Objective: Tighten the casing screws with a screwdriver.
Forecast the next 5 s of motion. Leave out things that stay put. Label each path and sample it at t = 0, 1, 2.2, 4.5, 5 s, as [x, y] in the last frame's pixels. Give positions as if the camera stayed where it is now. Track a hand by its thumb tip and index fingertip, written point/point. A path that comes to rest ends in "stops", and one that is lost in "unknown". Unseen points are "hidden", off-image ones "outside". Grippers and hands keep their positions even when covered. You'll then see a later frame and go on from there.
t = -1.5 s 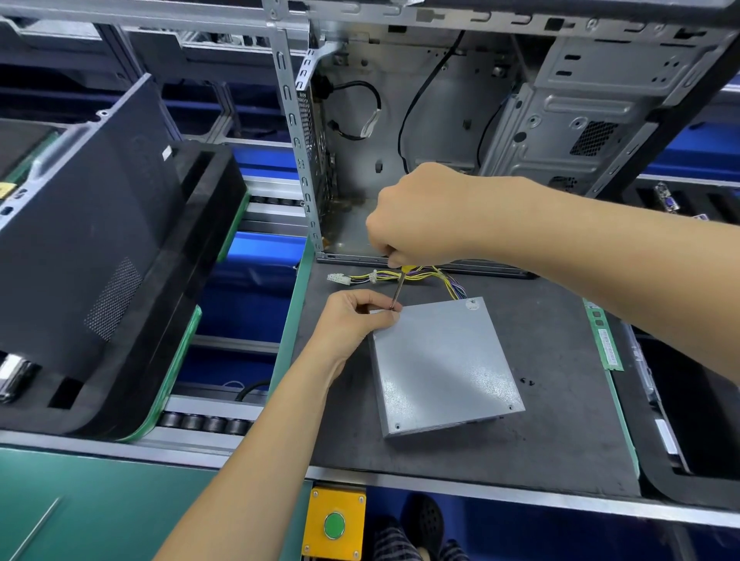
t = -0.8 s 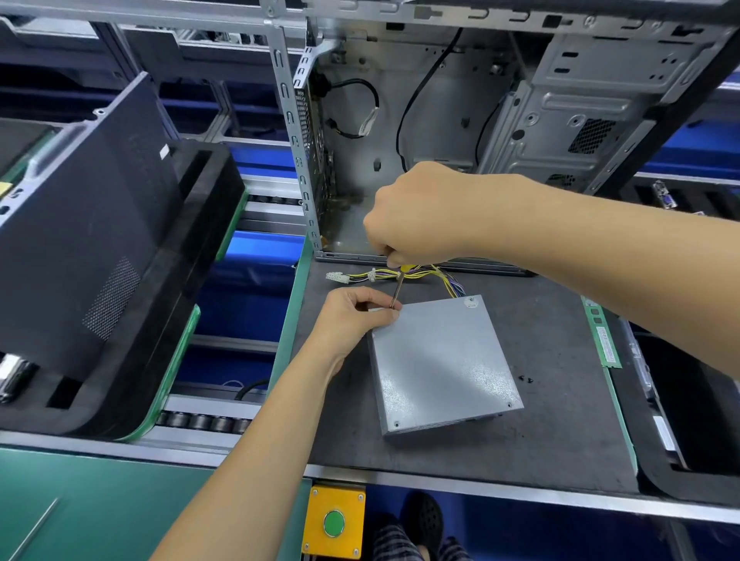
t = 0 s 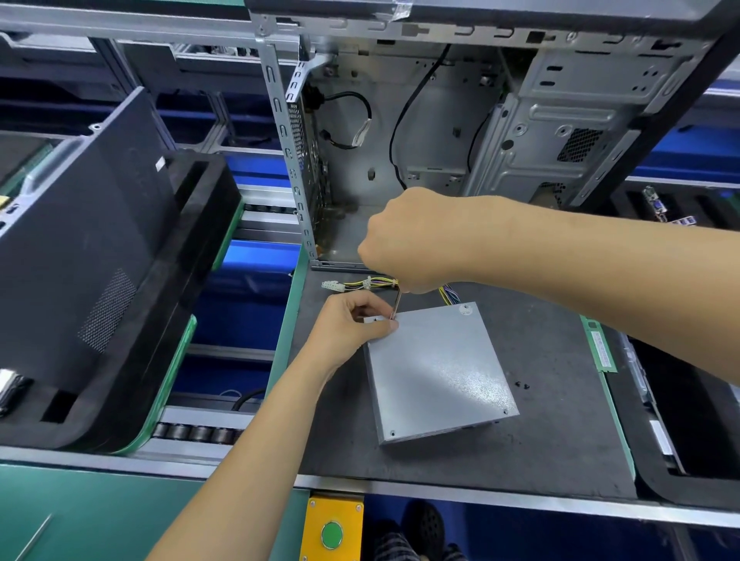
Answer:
yellow and black screwdriver: [399, 295] [383, 289] [388, 289] hidden hidden
small dark screw: [392, 319] [377, 317] stops
left hand: [398, 324]/[394, 315] [382, 323]/[380, 313] stops
right hand: [397, 252]/[396, 250] [378, 252]/[381, 245] [383, 286]/[374, 259] unknown

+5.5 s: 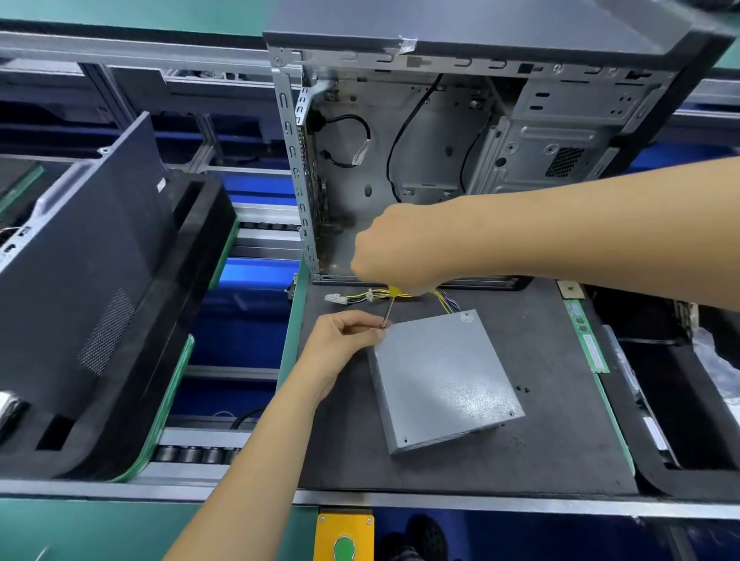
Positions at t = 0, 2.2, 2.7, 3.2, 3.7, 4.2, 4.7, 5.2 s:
yellow and black screwdriver: [394, 291] [407, 283] [510, 312] [545, 358] [547, 356] [582, 334] [636, 304] [645, 278]
small dark screw: [383, 327] [386, 322] [450, 314] [550, 301] hidden hidden hidden hidden
left hand: [384, 336]/[390, 321] [386, 330]/[390, 321] [382, 303]/[396, 294] [555, 310]/[554, 292] [524, 300]/[519, 296] [489, 339]/[487, 319] [490, 341]/[484, 320] [574, 298]/[574, 304]
right hand: [396, 261]/[390, 263] [419, 270]/[418, 260] [498, 320]/[512, 320] [524, 387]/[539, 368] [528, 363]/[547, 376] [563, 340]/[554, 346] [640, 306]/[625, 324] [644, 283]/[619, 295]

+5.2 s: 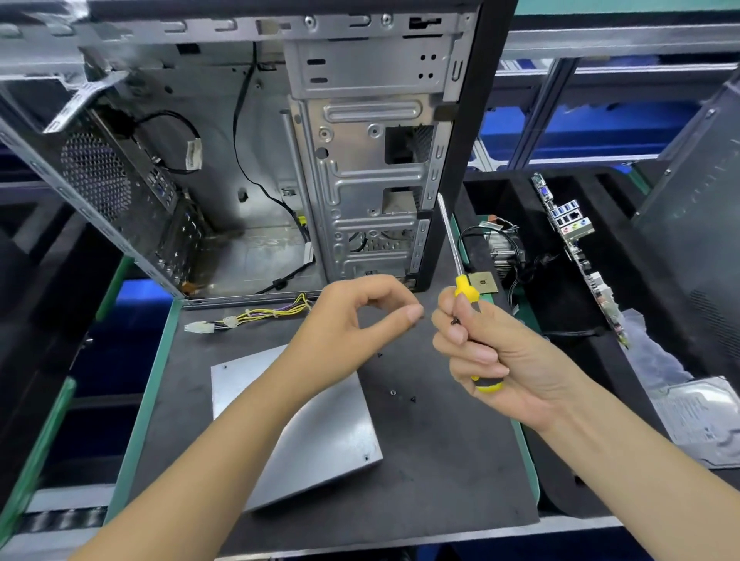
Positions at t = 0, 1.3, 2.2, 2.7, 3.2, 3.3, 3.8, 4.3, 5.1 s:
yellow and black screwdriver: [466, 290] [327, 310] [283, 308] [225, 319] [220, 325] [221, 324] [200, 326] [187, 331] [156, 330]
small dark screw: hidden [254, 329] [243, 352] [173, 369] [178, 372] [180, 371] [202, 365] [200, 366] [157, 379]
left hand: [419, 314]/[420, 320] [253, 331]/[247, 331] [241, 346]/[238, 347] [225, 382]/[211, 340] [232, 372]/[223, 352] [232, 370]/[224, 354] [229, 365]/[219, 356] [229, 363]/[223, 357] [205, 347]/[187, 340]
right hand: [455, 301]/[448, 312] [317, 330]/[321, 308] [283, 324]/[276, 303] [226, 333]/[217, 316] [219, 331]/[210, 319] [220, 330]/[212, 318] [184, 312]/[204, 291] [183, 323]/[162, 295] [125, 271]/[128, 279]

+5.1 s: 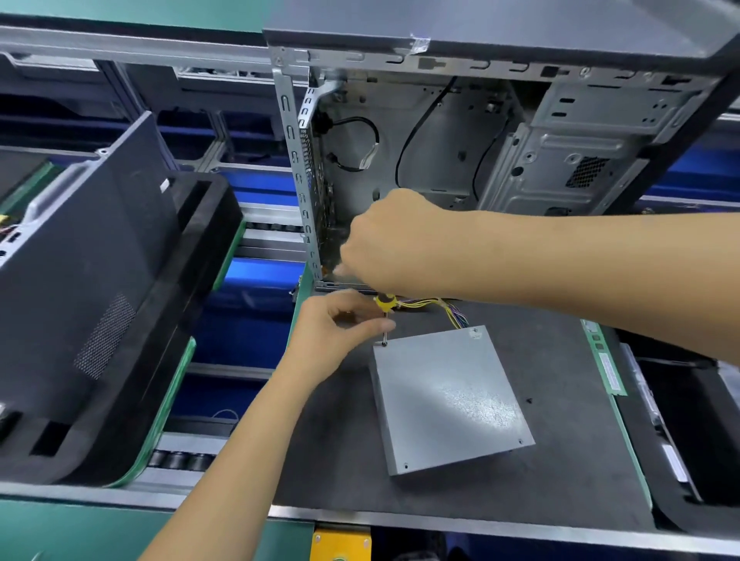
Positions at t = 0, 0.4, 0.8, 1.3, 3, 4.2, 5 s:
yellow and black screwdriver: [385, 303] [380, 300] [391, 306] [399, 285] hidden [595, 311] [574, 305]
small silvery screw: [519, 391] [519, 391] [519, 391] [519, 391] [519, 391] hidden [484, 303]
left hand: [390, 324]/[386, 315] [397, 320]/[388, 309] [411, 323]/[398, 303] [395, 304]/[408, 288] [485, 291]/[486, 295] [479, 316]/[482, 309] [483, 312]/[482, 293]
right hand: [362, 250]/[375, 258] [347, 253]/[389, 249] [375, 255]/[390, 260] [402, 258]/[409, 253] [495, 285]/[500, 285] [596, 319]/[590, 327] [577, 309]/[567, 322]

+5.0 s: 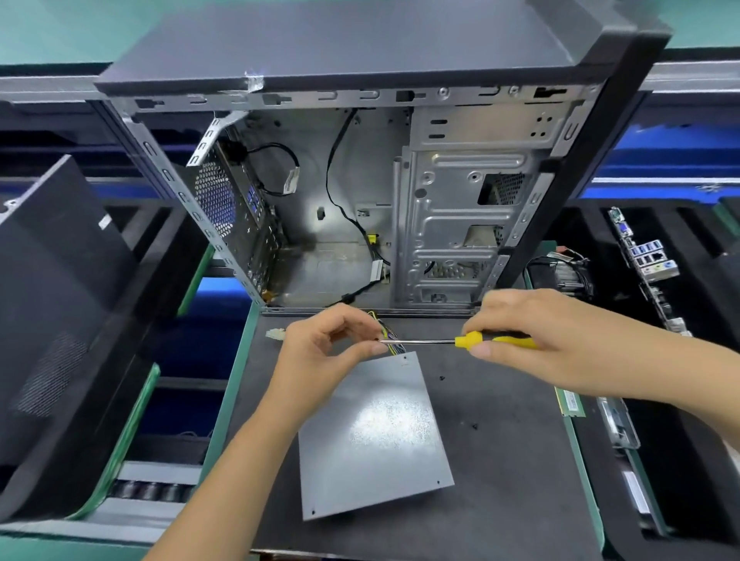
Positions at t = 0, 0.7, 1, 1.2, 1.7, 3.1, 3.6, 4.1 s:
yellow and black screwdriver: [471, 340] [481, 330] [466, 330] [458, 330] [454, 329] [406, 342] [409, 328] [407, 323]
small silvery screw: [380, 340] [408, 345] [408, 356] [406, 356] [410, 353] [408, 354] stops
left hand: [385, 347]/[381, 328] [406, 370]/[403, 324] [409, 365]/[406, 349] [410, 366]/[407, 353] [405, 357]/[409, 354] [399, 359]/[409, 357] [400, 359]/[410, 358] [425, 336]/[405, 299]
right hand: [470, 346]/[467, 358] [471, 345]/[476, 337] [454, 335]/[460, 332] [446, 335]/[453, 330] [441, 335]/[447, 331] [418, 296]/[419, 299] [406, 295]/[400, 298] [390, 277]/[387, 280]

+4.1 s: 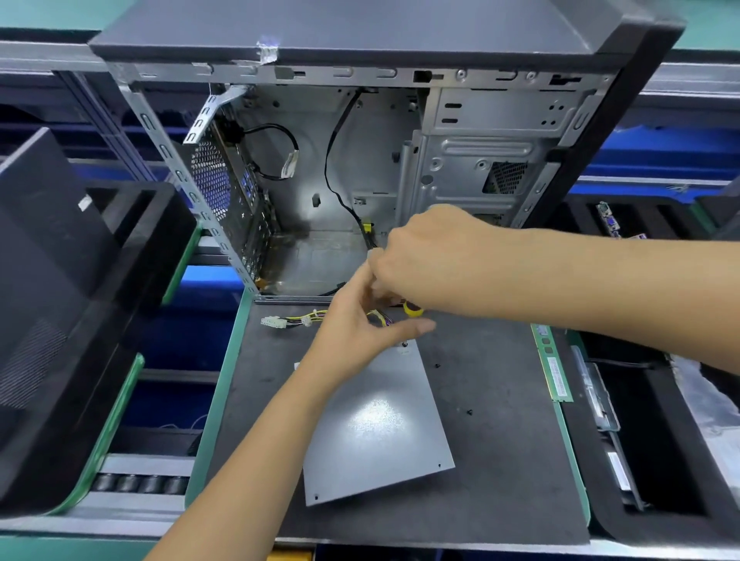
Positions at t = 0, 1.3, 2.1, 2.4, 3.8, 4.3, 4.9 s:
yellow and black screwdriver: [413, 309] [431, 309] [431, 304] [480, 294] [520, 392] [530, 391] [535, 393]
small black screw: [469, 412] [469, 412] [469, 412] hidden [409, 389] [422, 390] [424, 407]
left hand: [430, 322]/[410, 285] [434, 296]/[444, 287] [478, 384]/[473, 381] [468, 406]/[466, 387] [399, 387]/[414, 380] [409, 391]/[424, 383] [410, 393]/[415, 359]
right hand: [397, 263]/[393, 266] [424, 264]/[420, 262] [388, 268]/[425, 253] [498, 269]/[518, 299] [543, 380]/[535, 394] [552, 386]/[543, 393] [552, 364]/[600, 417]

